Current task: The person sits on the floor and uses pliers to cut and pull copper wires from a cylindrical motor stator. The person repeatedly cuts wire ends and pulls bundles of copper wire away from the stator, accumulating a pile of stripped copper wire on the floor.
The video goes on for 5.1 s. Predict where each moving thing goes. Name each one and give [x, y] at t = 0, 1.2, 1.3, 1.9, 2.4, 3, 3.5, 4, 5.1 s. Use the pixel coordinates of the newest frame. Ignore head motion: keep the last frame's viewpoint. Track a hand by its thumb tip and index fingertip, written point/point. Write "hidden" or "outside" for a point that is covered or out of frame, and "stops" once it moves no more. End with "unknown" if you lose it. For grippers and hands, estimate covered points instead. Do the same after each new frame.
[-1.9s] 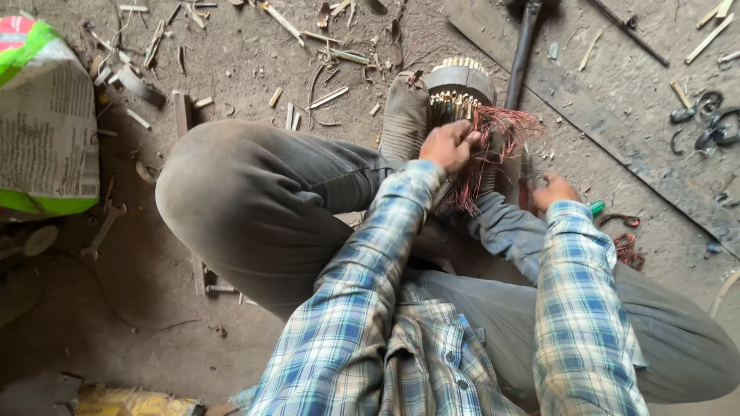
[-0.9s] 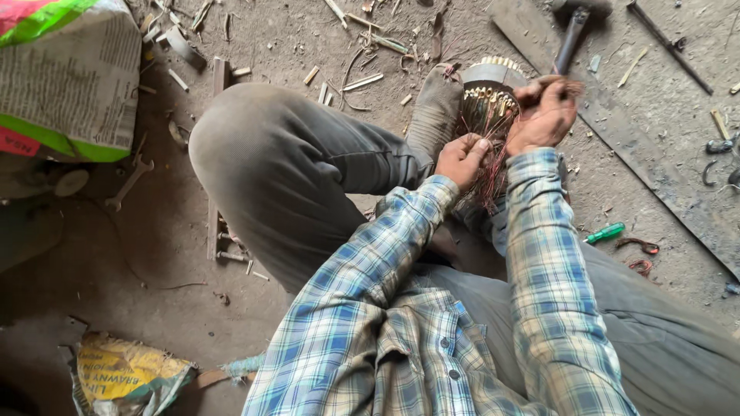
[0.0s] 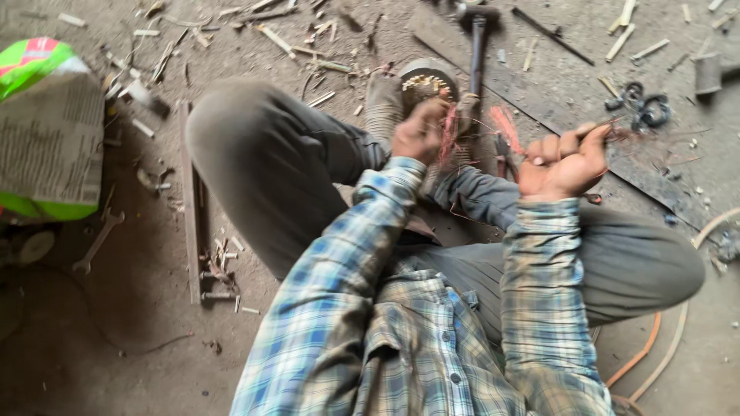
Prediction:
tangled copper wire bundle: [601, 134] [440, 145] [432, 142] [422, 127] [467, 220] [496, 203] [473, 170] [441, 158] [437, 167]
left hand: [438, 107]/[444, 104] [471, 158]/[458, 147] [460, 145]/[454, 143] [430, 110]/[441, 115] [467, 230]/[473, 221] [500, 213]/[493, 208] [486, 176]/[488, 161] [452, 138]/[452, 143] [453, 161]/[451, 169]
right hand: [613, 126]/[583, 138] [429, 172]/[436, 164] [429, 176]/[433, 167] [426, 161]/[416, 142] [483, 207]/[464, 179] [503, 200]/[495, 209] [466, 193]/[468, 170] [456, 196]/[452, 174] [436, 214]/[433, 192]

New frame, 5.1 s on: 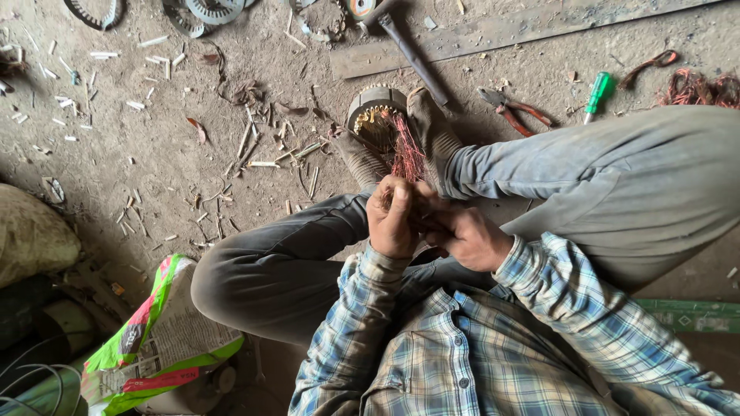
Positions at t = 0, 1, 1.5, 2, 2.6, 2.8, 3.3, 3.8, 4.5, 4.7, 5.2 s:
tangled copper wire bundle: [399, 199] [400, 218] [458, 121] [728, 133] [719, 119] hidden hidden hidden hidden hidden hidden
left hand: [401, 189]/[408, 194] [381, 209]/[387, 200] [422, 72]/[434, 55] [377, 102]/[394, 103] [316, 150]/[319, 143] [324, 134]/[316, 127] [398, 127]/[401, 129] [401, 120]/[402, 127] [398, 126]/[399, 130] [399, 124]/[399, 127] [403, 123]/[403, 117]
right hand: [430, 236]/[416, 218] [433, 244]/[433, 246] [476, 133]/[484, 130] [713, 134]/[718, 142] [699, 139]/outside unknown

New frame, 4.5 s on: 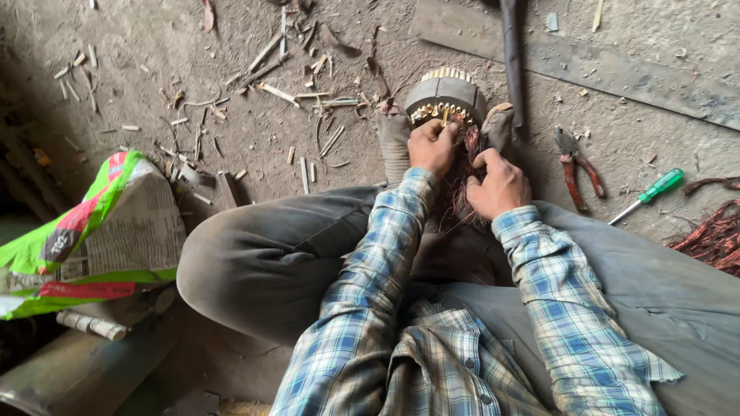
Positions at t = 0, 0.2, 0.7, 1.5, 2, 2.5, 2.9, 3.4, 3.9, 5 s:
red-handled pliers: [575, 164] [575, 164] [575, 164] [573, 153] [573, 147] [603, 126] [472, 178] [464, 164] stops
bunch of copper wire strands: [464, 168] [464, 168] [464, 168] [464, 168] [468, 174] [458, 171] [476, 139] stops
left hand: [451, 123]/[449, 126] [455, 123]/[450, 123] [458, 122]/[458, 113] [456, 125]/[459, 122] [446, 161]/[449, 148] [417, 130]/[422, 135] [419, 113]/[418, 145] [450, 123]/[446, 140] [456, 125]/[451, 134] [457, 123]/[445, 145]
right hand: [471, 180]/[480, 164] [472, 179]/[481, 163] [475, 178]/[485, 155] [529, 134]/[544, 117] [553, 166]/[605, 146] [598, 113]/[594, 111] [483, 203]/[459, 170] [462, 183]/[459, 170] [454, 179]/[459, 180] [448, 190]/[449, 183]

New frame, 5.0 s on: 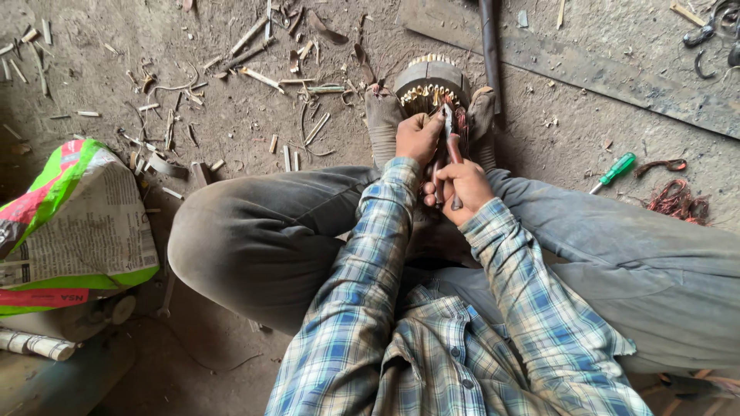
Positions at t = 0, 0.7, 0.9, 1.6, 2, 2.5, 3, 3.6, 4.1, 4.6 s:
red-handled pliers: [451, 148] [464, 207] [463, 203] [456, 161] [518, 145] [512, 149] [527, 142] [526, 147] [532, 144] [516, 145]
bunch of copper wire strands: [460, 122] [454, 130] [454, 132] [447, 123] [447, 141] [450, 141] [449, 144] [451, 146] [448, 149] [439, 134]
left hand: [442, 109]/[431, 131] [427, 77]/[439, 88] [445, 76]/[454, 93] [442, 118]/[445, 115] [417, 92]/[431, 101] [440, 88]/[444, 100] [440, 103]/[441, 115] [440, 92]/[437, 108] [439, 103]/[435, 119] [459, 98]/[432, 98]
right hand: [439, 171]/[439, 164] [463, 240]/[454, 205] [462, 234]/[454, 200] [464, 193]/[447, 165] [519, 179]/[504, 145] [513, 179]/[499, 148] [529, 167]/[516, 137] [525, 169]/[517, 143] [525, 160]/[523, 141] [508, 162]/[506, 147]

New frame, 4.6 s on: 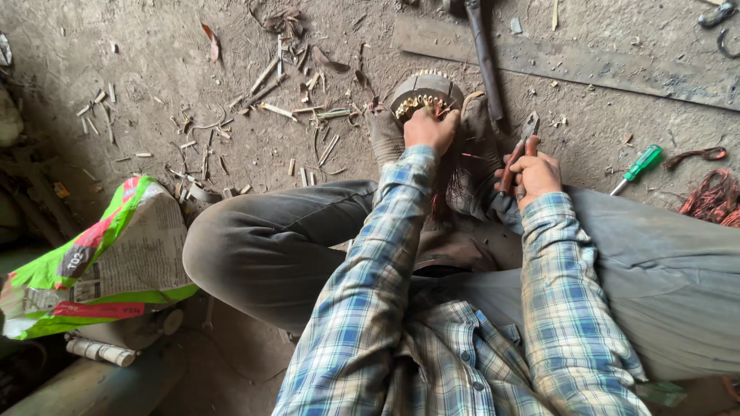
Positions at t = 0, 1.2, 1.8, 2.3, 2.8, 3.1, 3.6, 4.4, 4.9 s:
red-handled pliers: [524, 148] [448, 150] [449, 150] [460, 182] [456, 189] [460, 157] [447, 152] [453, 182] [466, 210]
bunch of copper wire strands: [446, 144] [432, 122] [432, 119] [449, 133] [446, 133] [435, 131] [428, 124] [443, 137] [454, 157]
left hand: [459, 108]/[435, 111] [440, 125]/[443, 134] [442, 117]/[441, 126] [440, 112]/[440, 117] [439, 124]/[441, 122] [436, 132]/[444, 141] [445, 122]/[447, 129] [440, 108]/[446, 123] [442, 117]/[442, 118]
right hand: [516, 166]/[514, 151] [459, 167]/[439, 155] [448, 159]/[440, 159] [457, 209]/[453, 200] [465, 217]/[448, 195] [468, 186]/[447, 161] [449, 165]/[444, 163] [448, 213]/[443, 196] [473, 251]/[460, 217]

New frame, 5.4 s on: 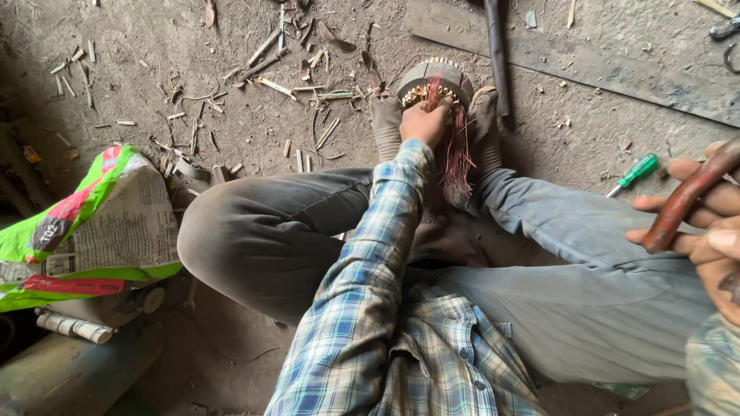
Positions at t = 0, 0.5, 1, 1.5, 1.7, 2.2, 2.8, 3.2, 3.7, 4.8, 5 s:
red-handled pliers: [700, 191] [706, 176] [685, 193] [675, 189] [680, 182] [684, 180] [696, 163] [690, 148] [701, 159] [690, 175] [673, 194]
left hand: [447, 100]/[439, 112] [444, 110]/[439, 112] [447, 113]/[446, 112] [462, 104]/[446, 113] [458, 106]/[446, 109] [451, 112]/[445, 116] [451, 92]/[444, 108] [448, 103]/[445, 102] [448, 112]/[451, 120] [448, 76]/[451, 103] [452, 107]/[455, 125]
right hand: [695, 226]/[707, 153] [684, 234]/[681, 160] [700, 224]/[707, 169] [682, 219]/[693, 169] [685, 223]/[692, 165] [670, 228]/[670, 171] [672, 222]/[669, 157] [658, 215]/[647, 158] [671, 226]/[674, 157] [676, 218]/[674, 165] [682, 228]/[685, 172]

